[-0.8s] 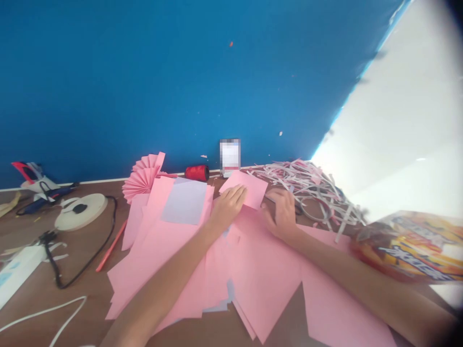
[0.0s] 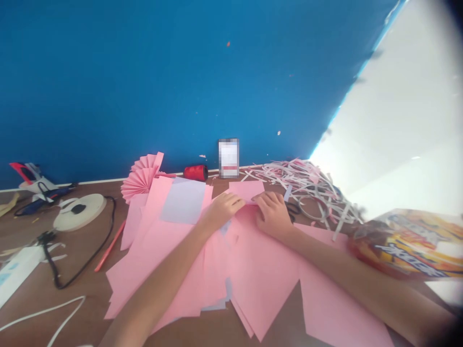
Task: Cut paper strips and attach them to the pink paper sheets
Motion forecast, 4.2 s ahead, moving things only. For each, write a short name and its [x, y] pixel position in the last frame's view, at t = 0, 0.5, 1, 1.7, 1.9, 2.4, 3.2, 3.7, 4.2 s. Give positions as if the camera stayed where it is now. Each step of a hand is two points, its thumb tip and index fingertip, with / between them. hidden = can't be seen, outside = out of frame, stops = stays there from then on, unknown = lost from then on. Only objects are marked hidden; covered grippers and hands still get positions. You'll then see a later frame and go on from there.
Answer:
left hand: [237, 205]/[243, 204] [238, 206]/[245, 205] [236, 196]/[239, 197] [235, 197]/[239, 198] [235, 196]/[239, 198] [236, 197]/[240, 197] [240, 201]/[244, 196] [240, 204]/[245, 200] [246, 209]/[243, 199]
right hand: [260, 210]/[252, 202] [254, 205]/[252, 206] [261, 199]/[256, 199] [267, 194]/[263, 192] [268, 194]/[262, 193] [269, 197]/[261, 193] [258, 203]/[251, 199] stops

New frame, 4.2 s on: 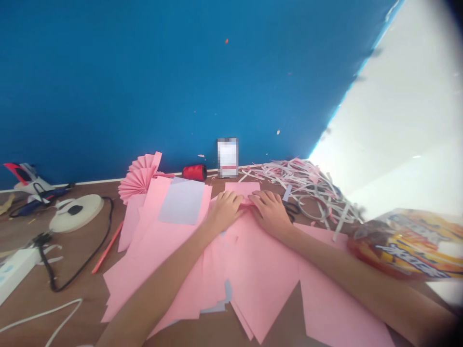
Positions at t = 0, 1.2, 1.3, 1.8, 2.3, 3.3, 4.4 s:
left hand: [246, 209]/[242, 200] [245, 211]/[240, 202] [243, 206]/[241, 201] [242, 204]/[244, 200] [240, 204]/[244, 204] [236, 199]/[239, 202] [232, 194]/[230, 193]
right hand: [255, 206]/[249, 198] [253, 207]/[247, 203] [252, 208]/[247, 204] [253, 209]/[246, 204] [255, 209]/[248, 205] [265, 200]/[257, 197] [267, 196]/[261, 194]

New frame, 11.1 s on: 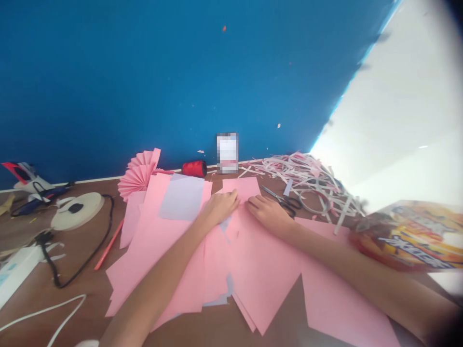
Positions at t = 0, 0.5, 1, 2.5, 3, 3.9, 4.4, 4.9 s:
small pink pleated paper: [242, 190] [242, 189] [242, 190] [241, 190] [244, 190] [259, 188] [241, 188] [244, 193]
left hand: [238, 200]/[235, 200] [238, 202]/[234, 205] [240, 202]/[233, 206] [243, 202]/[229, 206] [242, 201]/[234, 207] [241, 201]/[254, 191] [237, 198]/[243, 193] [242, 204]/[240, 203]
right hand: [255, 210]/[249, 209] [255, 212]/[250, 209] [262, 209]/[259, 209] [257, 205]/[254, 204] [256, 202]/[254, 204] [261, 207]/[254, 205] [257, 204]/[252, 195] [261, 204]/[253, 204]

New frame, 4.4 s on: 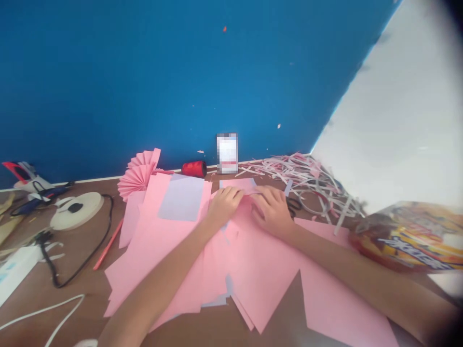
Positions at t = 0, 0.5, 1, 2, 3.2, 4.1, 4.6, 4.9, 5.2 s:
left hand: [237, 199]/[243, 194] [242, 204]/[240, 204] [237, 200]/[239, 201] [238, 203]/[238, 201] [238, 201]/[237, 202] [228, 201]/[237, 202] [227, 200]/[237, 202] [228, 200]/[238, 201] [232, 200]/[237, 202]
right hand: [257, 204]/[252, 196] [261, 205]/[253, 205] [255, 203]/[252, 202] [264, 206]/[252, 202] [250, 210]/[242, 201] [252, 211]/[252, 201] stops

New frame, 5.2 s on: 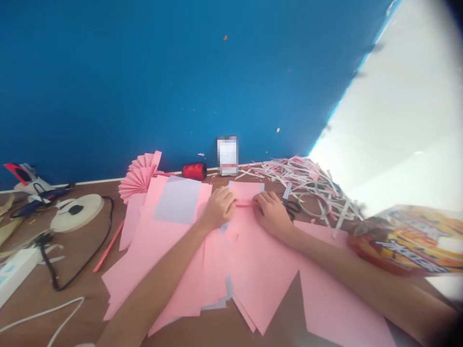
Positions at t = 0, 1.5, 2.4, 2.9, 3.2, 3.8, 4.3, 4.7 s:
left hand: [232, 202]/[237, 204] [241, 209]/[239, 208] [237, 200]/[240, 201] [238, 204]/[240, 201] stops

